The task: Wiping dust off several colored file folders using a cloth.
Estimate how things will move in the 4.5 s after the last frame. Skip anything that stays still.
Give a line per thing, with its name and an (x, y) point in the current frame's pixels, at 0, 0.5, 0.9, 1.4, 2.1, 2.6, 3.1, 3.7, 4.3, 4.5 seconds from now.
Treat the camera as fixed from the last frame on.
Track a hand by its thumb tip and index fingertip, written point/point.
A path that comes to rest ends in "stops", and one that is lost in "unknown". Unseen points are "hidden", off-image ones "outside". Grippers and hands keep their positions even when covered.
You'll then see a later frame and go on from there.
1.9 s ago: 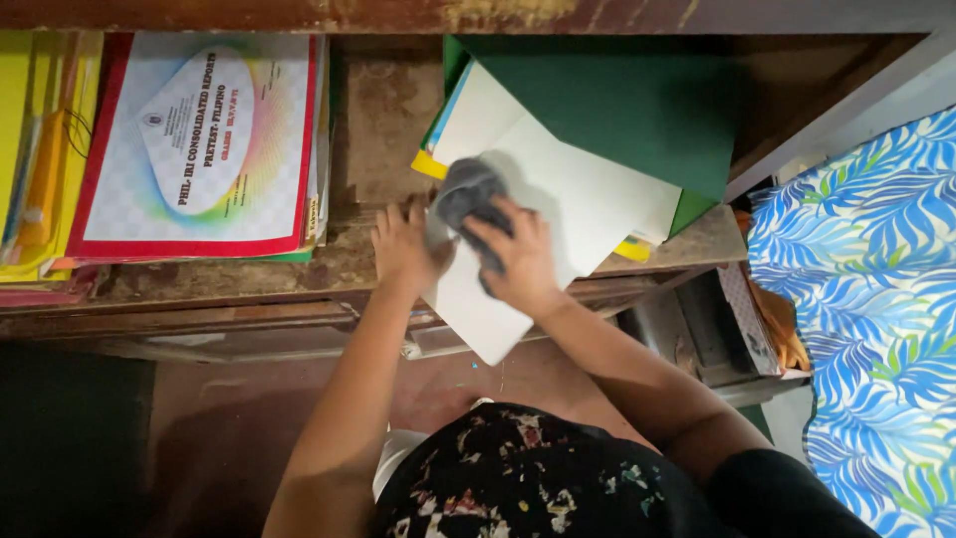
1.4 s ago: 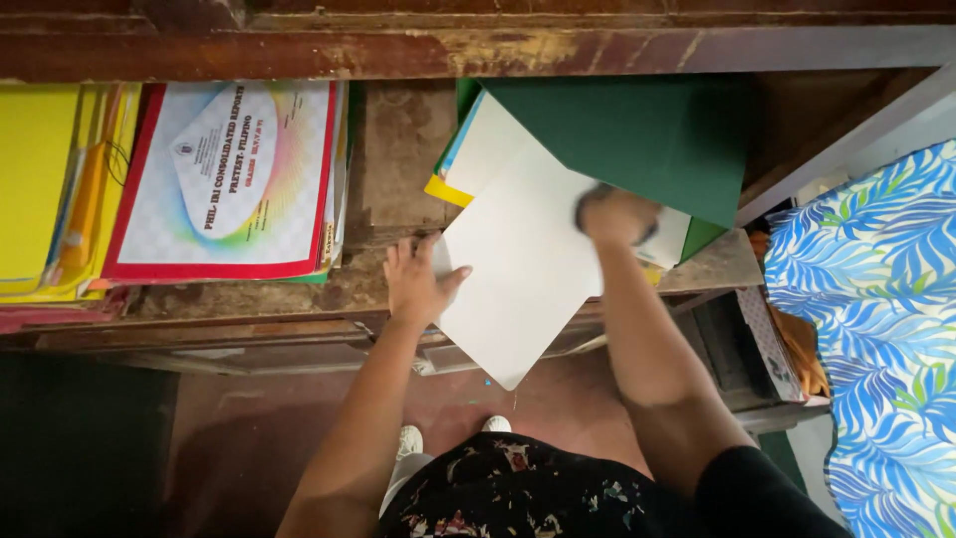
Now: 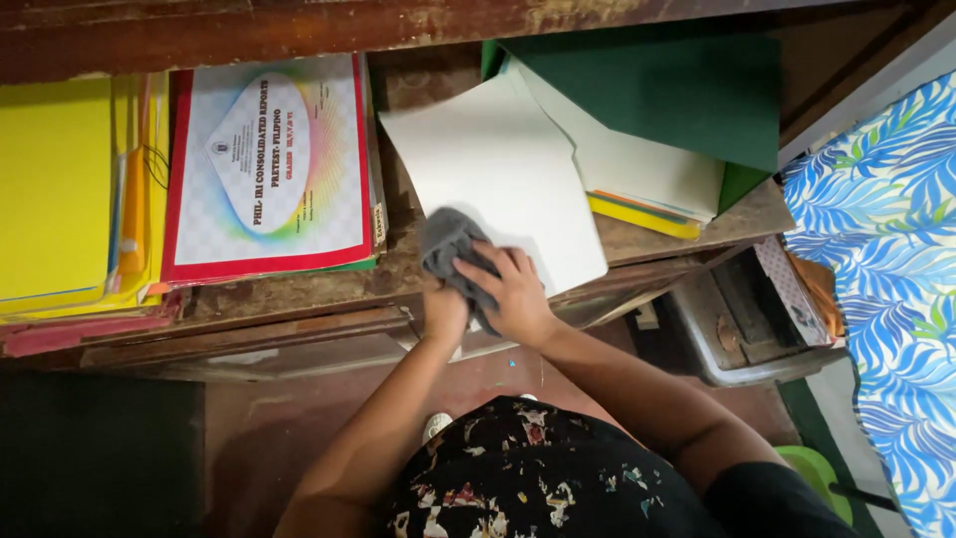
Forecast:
white file folder: (496, 187) (490, 190) (496, 206) (492, 210) (440, 236) (513, 229) (526, 214) (519, 218) (520, 211) (526, 213)
gray cloth: (456, 259) (474, 251) (616, 193) (598, 239) (550, 239) (588, 220) (558, 153) (497, 112) (593, 205) (495, 251)
left hand: (450, 258)/(455, 258) (457, 268)/(437, 247) (465, 284)/(430, 225) (531, 238)/(505, 217) (383, 255)/(401, 241) (466, 271)/(439, 240) (471, 258)/(459, 232) (473, 252)/(461, 231) (468, 255)/(457, 234) (458, 258)/(459, 240)
right hand: (483, 291)/(456, 264) (486, 294)/(462, 266) (603, 218)/(650, 182) (615, 228)/(596, 217) (537, 252)/(530, 237) (594, 241)/(597, 219) (563, 202)/(540, 174) (506, 145)/(474, 128) (589, 249)/(581, 213) (510, 294)/(480, 267)

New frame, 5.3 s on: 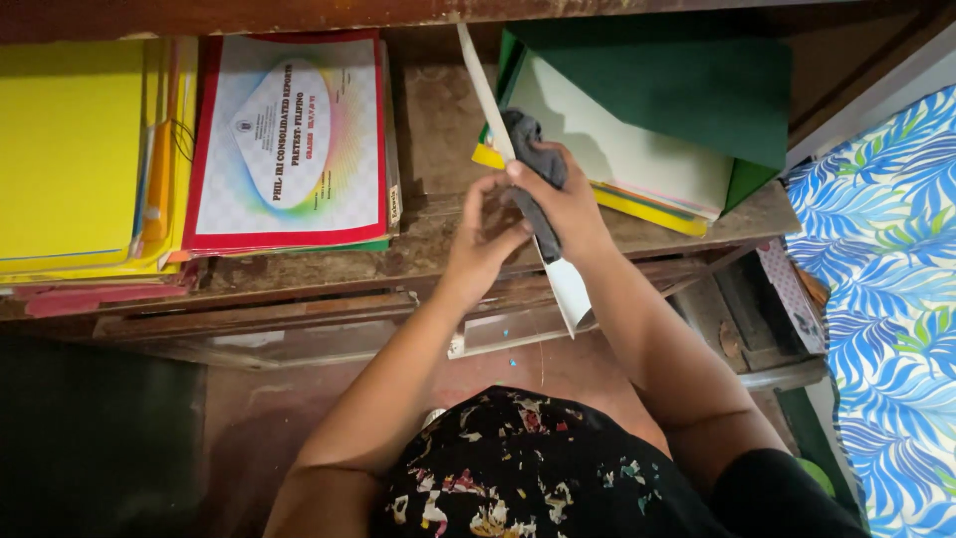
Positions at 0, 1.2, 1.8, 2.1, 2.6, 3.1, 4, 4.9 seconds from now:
white file folder: (520, 182) (462, 194) (454, 164) (457, 166) (462, 171) (460, 169) (433, 180) (466, 208)
gray cloth: (533, 172) (645, 204) (656, 162) (529, 221) (545, 237) (586, 239) (607, 211) (590, 294)
left hand: (540, 228)/(513, 177) (299, 227)/(290, 191) (323, 214)/(296, 176) (474, 236)/(474, 217) (461, 282)/(485, 229) (460, 282)/(483, 230) (452, 303)/(456, 303) (446, 247)/(442, 204)
right hand: (507, 166)/(526, 147) (617, 177)/(638, 170) (642, 217)/(667, 156) (544, 263)/(523, 227) (564, 265)/(547, 265) (599, 259)/(582, 246) (592, 212)/(598, 194) (602, 283)/(592, 282)

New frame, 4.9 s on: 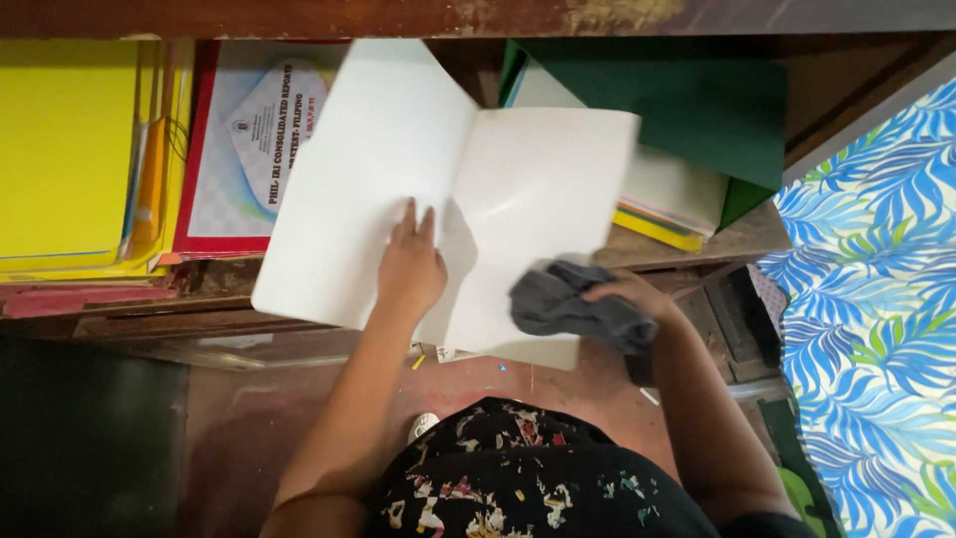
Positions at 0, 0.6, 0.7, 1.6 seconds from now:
white file folder: (451, 217) (476, 214) (474, 221) (468, 228)
gray cloth: (575, 305) (512, 249) (530, 221) (493, 153)
left hand: (430, 256)/(427, 212) (483, 296)/(481, 263) (480, 301)/(491, 253) (484, 283)/(494, 260)
right hand: (587, 295)/(578, 293) (516, 287)/(492, 258) (540, 253)/(512, 235) (499, 185)/(473, 157)

